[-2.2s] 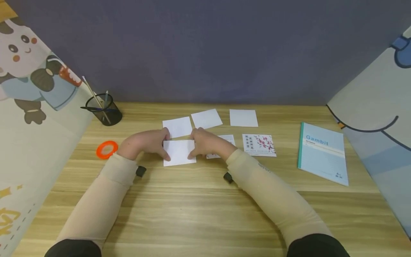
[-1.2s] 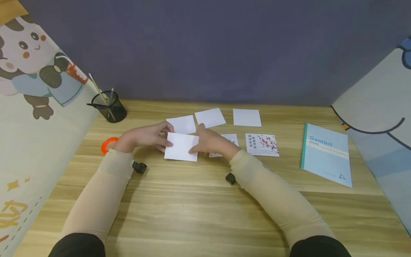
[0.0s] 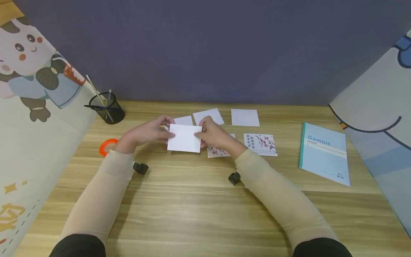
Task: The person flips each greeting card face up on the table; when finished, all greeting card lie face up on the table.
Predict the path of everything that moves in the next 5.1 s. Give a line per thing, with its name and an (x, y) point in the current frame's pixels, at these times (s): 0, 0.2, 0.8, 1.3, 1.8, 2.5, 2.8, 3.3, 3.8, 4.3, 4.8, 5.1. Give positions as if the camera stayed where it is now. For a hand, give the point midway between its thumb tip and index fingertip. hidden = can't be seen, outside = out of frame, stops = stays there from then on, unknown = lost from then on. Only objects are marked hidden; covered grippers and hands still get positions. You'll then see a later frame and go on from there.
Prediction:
white greeting card with plum blossom front: (184, 138) (186, 137) (189, 132) (191, 125) (192, 119) (194, 115) (195, 115) (195, 119) (194, 124) stops
left hand: (174, 131) (175, 129) (178, 124) (179, 121) (180, 119) (180, 119) (180, 121) (179, 125) (179, 128) (180, 128) (178, 124) (169, 113)
right hand: (198, 130) (200, 128) (204, 123) (207, 118) (209, 113) (208, 115) (208, 113) (211, 117) stops

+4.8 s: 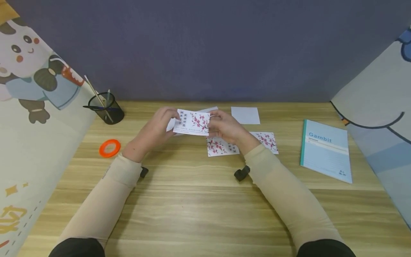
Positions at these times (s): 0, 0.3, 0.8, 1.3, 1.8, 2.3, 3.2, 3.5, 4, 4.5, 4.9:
white greeting card with plum blossom front: (192, 123) (191, 121) (188, 125) (188, 129) (185, 140) (185, 145) (185, 149) stops
white greeting card with plum blossom front: (171, 126) (171, 126) (171, 126) (171, 126) (171, 126) (171, 126) (171, 126) (171, 126) (171, 126) (171, 126) (180, 124)
left hand: (178, 123) (168, 113) (175, 117) (176, 122) (175, 133) (174, 139) (174, 144) (174, 145) (174, 144) (167, 129) (168, 126)
right hand: (209, 118) (209, 117) (205, 120) (203, 123) (199, 133) (198, 138) (198, 142) (197, 142) (196, 138) (194, 128) (190, 122)

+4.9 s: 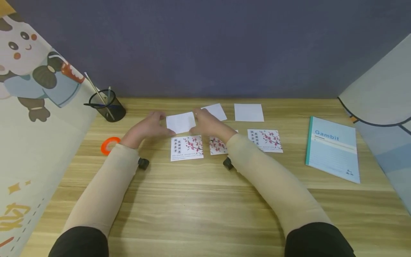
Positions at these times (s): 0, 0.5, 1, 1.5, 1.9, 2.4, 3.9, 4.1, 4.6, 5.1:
white greeting card with plum blossom front: (181, 123) (180, 123) (180, 123) (181, 123) (179, 122) (179, 122) (184, 117) (185, 116) (187, 113) (187, 110)
left hand: (170, 123) (171, 124) (171, 125) (171, 123) (170, 124) (168, 121) (171, 113) (171, 111) (172, 108) (171, 107)
right hand: (192, 120) (191, 119) (190, 119) (191, 119) (190, 119) (189, 118) (195, 108) (196, 107) (199, 101) (202, 99)

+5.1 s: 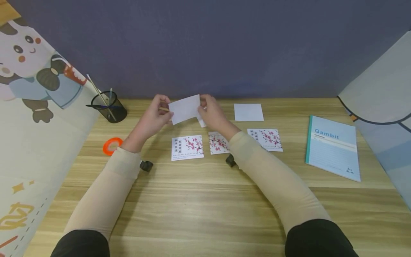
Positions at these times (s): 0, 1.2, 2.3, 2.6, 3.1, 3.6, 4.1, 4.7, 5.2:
white greeting card with plum blossom front: (185, 109) (187, 108) (191, 112) (190, 114) (188, 114) (187, 115) (182, 118) (180, 123) (178, 125)
left hand: (171, 107) (174, 116) (175, 122) (176, 124) (175, 118) (168, 107) (170, 113) (170, 121) (170, 122)
right hand: (201, 100) (200, 100) (201, 108) (203, 108) (203, 110) (201, 110) (195, 112) (192, 116) (193, 125)

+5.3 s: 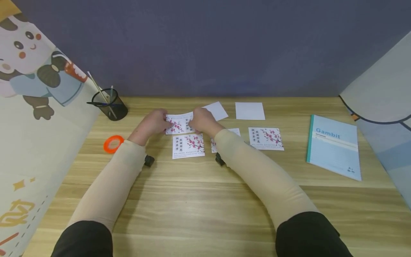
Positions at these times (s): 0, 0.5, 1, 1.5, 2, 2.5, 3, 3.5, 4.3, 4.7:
left hand: (171, 120) (171, 119) (174, 115) (195, 109) (206, 113) stops
right hand: (194, 125) (194, 126) (197, 110) (217, 102) (224, 106) (222, 111) (219, 109) (219, 107) (222, 113) (225, 113)

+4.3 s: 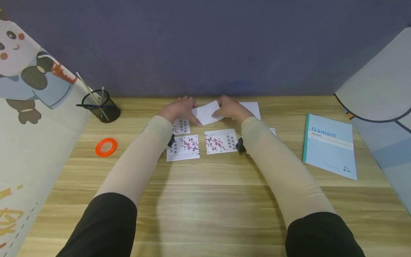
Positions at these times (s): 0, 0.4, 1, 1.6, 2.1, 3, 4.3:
white greeting card with plum blossom front: (207, 113) (209, 113) (210, 112) (211, 110) (212, 106) (216, 97) (220, 89)
left hand: (200, 115) (200, 115) (202, 110) (200, 105) (201, 100) (207, 91) (208, 95)
right hand: (217, 113) (220, 113) (221, 106) (223, 103) (225, 101) (229, 90) (229, 82)

